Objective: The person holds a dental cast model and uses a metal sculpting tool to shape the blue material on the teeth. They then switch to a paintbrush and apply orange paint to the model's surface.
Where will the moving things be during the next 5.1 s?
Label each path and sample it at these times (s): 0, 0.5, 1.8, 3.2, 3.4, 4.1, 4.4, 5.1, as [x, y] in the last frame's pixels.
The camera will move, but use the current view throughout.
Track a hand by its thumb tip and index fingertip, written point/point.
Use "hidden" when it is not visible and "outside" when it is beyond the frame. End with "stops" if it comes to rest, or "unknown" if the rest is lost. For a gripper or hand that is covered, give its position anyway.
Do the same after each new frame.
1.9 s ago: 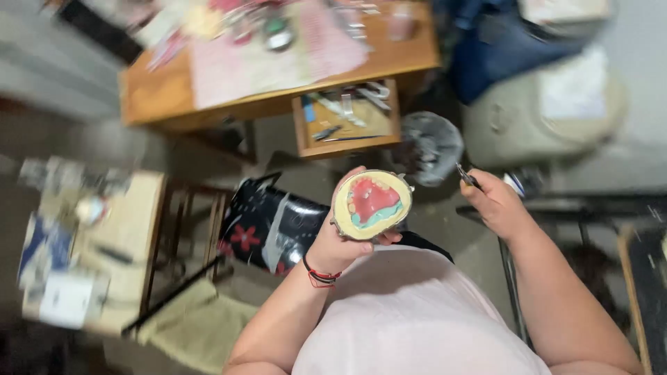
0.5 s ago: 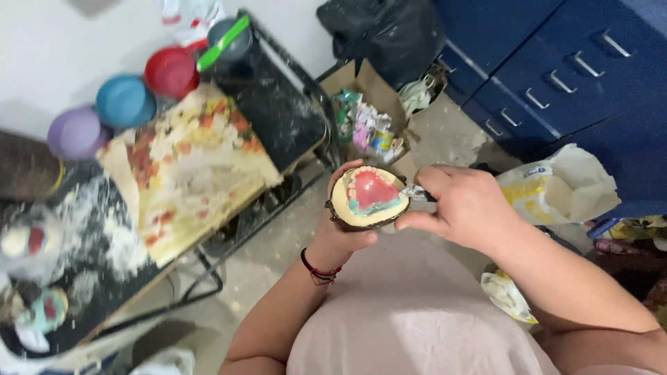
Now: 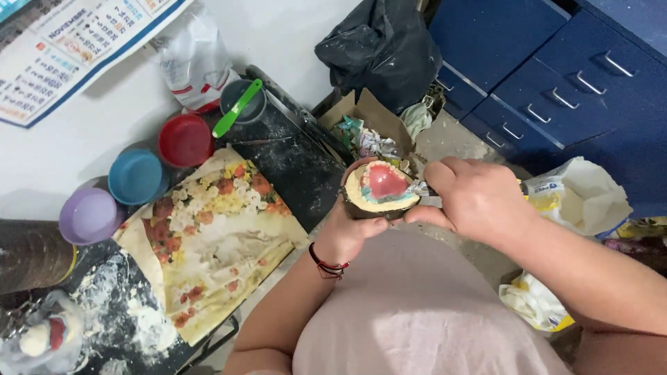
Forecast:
dental cast in metal flask: [379, 189] [383, 154] [437, 124] [418, 102] [415, 106] [410, 111] [409, 110] [416, 109]
yellow utility knife: [427, 195] [424, 154] [482, 113] [450, 99] [444, 107] [437, 121] [433, 123] [444, 110]
left hand: [389, 226]/[376, 156] [399, 178]/[374, 131] [449, 142]/[445, 121] [458, 133]/[398, 81] [451, 138]/[393, 87] [450, 139]/[391, 93] [449, 136]/[388, 92] [456, 139]/[396, 91]
right hand: [404, 219]/[444, 189] [410, 173]/[443, 153] [471, 145]/[492, 107] [438, 132]/[468, 99] [435, 134]/[464, 110] [432, 135]/[447, 124] [432, 131]/[446, 129] [433, 134]/[452, 105]

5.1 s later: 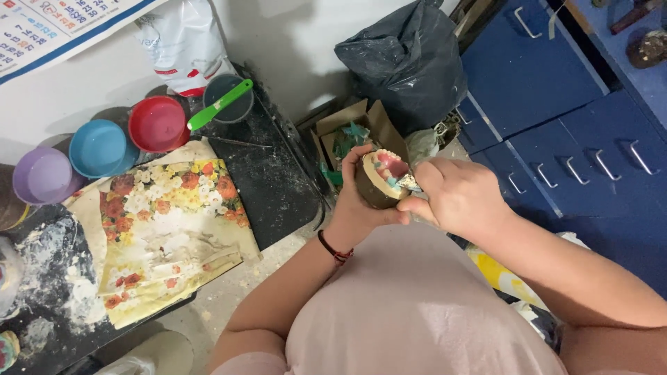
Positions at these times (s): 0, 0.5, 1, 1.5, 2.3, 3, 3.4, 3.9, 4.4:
dental cast in metal flask: [384, 178] [382, 180] [379, 178] [382, 178] [390, 178] [403, 196] [400, 190] [399, 187] [388, 175]
yellow utility knife: [415, 185] [409, 188] [413, 186] [408, 191] [448, 175] [460, 166] [450, 161] [429, 202] [441, 162]
left hand: [412, 227]/[372, 149] [410, 225]/[370, 152] [417, 221]/[366, 150] [415, 219]/[364, 152] [407, 211]/[377, 142] [408, 236]/[397, 162] [407, 232]/[392, 155] [412, 219]/[394, 154] [373, 211]/[367, 142]
right hand: [395, 209]/[426, 181] [399, 205]/[430, 190] [399, 203]/[432, 183] [400, 204]/[425, 193] [419, 161]/[435, 167] [440, 153]/[443, 153] [442, 149]/[441, 163] [398, 182]/[408, 152] [425, 157]/[428, 164]

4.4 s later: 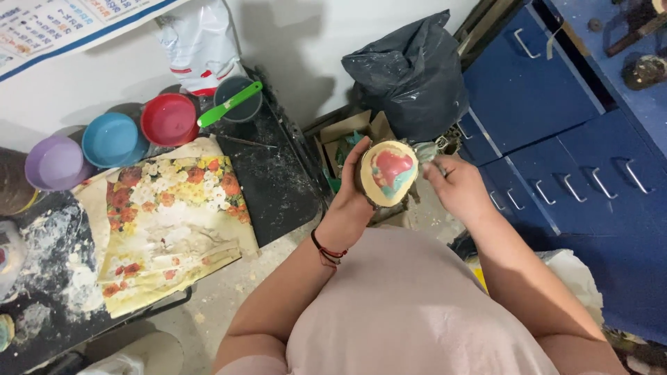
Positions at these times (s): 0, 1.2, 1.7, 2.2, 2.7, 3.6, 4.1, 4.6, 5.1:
dental cast in metal flask: [388, 174] [314, 268] outside outside outside outside outside outside outside
yellow utility knife: [440, 169] [404, 185] [310, 300] [220, 349] outside outside outside stops
left hand: [372, 206]/[369, 143] [299, 318]/[283, 238] outside outside outside outside outside outside outside
right hand: [424, 162]/[427, 170] [408, 189]/[402, 178] [311, 319]/[313, 290] [228, 358]/[215, 343] outside outside outside outside outside

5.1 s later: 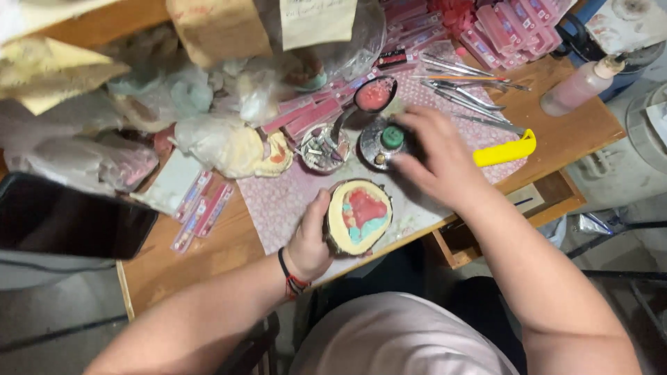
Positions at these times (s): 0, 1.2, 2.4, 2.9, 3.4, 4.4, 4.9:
round metal alcohol burner: [384, 146] [400, 149] stops
small green cap: [392, 138] [439, 123] stops
red lighter: hidden hidden hidden hidden outside [418, 151] [511, 114]
left hand: [327, 190]/[363, 191] [326, 192]/[364, 191] [325, 192]/[363, 189] [326, 196]/[362, 187] [329, 192]/[376, 193] [341, 190]/[370, 177] [335, 193]/[370, 183]
right hand: [393, 159]/[397, 118] [469, 143]/[470, 127] outside outside outside [423, 155]/[424, 141] [511, 122]/[522, 112]

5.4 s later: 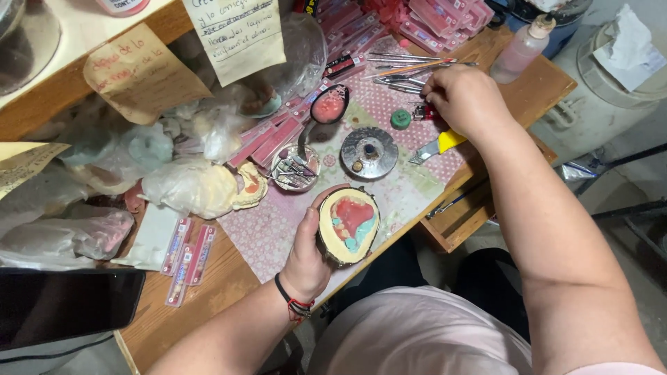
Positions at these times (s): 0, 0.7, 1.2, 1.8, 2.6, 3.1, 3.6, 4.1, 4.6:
metal sculpting tool: hidden hidden [452, 101] [426, 143] [422, 147] stops
left hand: [312, 210]/[345, 191] [314, 209]/[347, 190] [312, 207]/[344, 188] [317, 206]/[341, 183] [323, 220]/[346, 183] [334, 225]/[346, 183] [350, 235]/[345, 178] [357, 241]/[348, 179] [334, 224]/[342, 180]
right hand: [433, 95]/[431, 93] [443, 100]/[439, 85] [435, 128]/[441, 107] [425, 133]/[418, 134] [425, 140]/[410, 137] stops

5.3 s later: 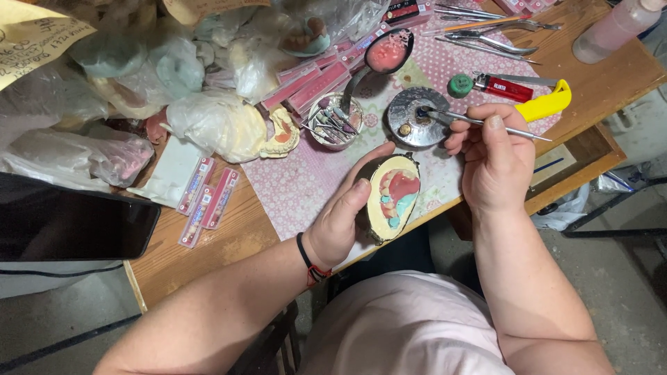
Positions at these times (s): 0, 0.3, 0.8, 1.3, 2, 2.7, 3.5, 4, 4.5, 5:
metal sculpting tool: [486, 124] [486, 124] [485, 124] [486, 125] [487, 193] [465, 238] [468, 239] [467, 240] [461, 241] [474, 228]
left hand: [366, 183]/[386, 146] [366, 184]/[386, 147] [366, 182]/[386, 145] [367, 183]/[387, 146] [369, 182]/[388, 147] [374, 181]/[392, 148] [374, 179]/[394, 149] [375, 179]/[396, 150] [375, 180]/[397, 152] [375, 180]/[402, 158]
right hand: [494, 117]/[475, 112] [494, 116]/[475, 113] [495, 116]/[475, 113] [495, 117]/[475, 112] [486, 198]/[467, 188] [454, 240]/[439, 224] [459, 239]/[445, 224] [457, 244]/[440, 227] [453, 251]/[434, 229] [467, 234]/[445, 221]

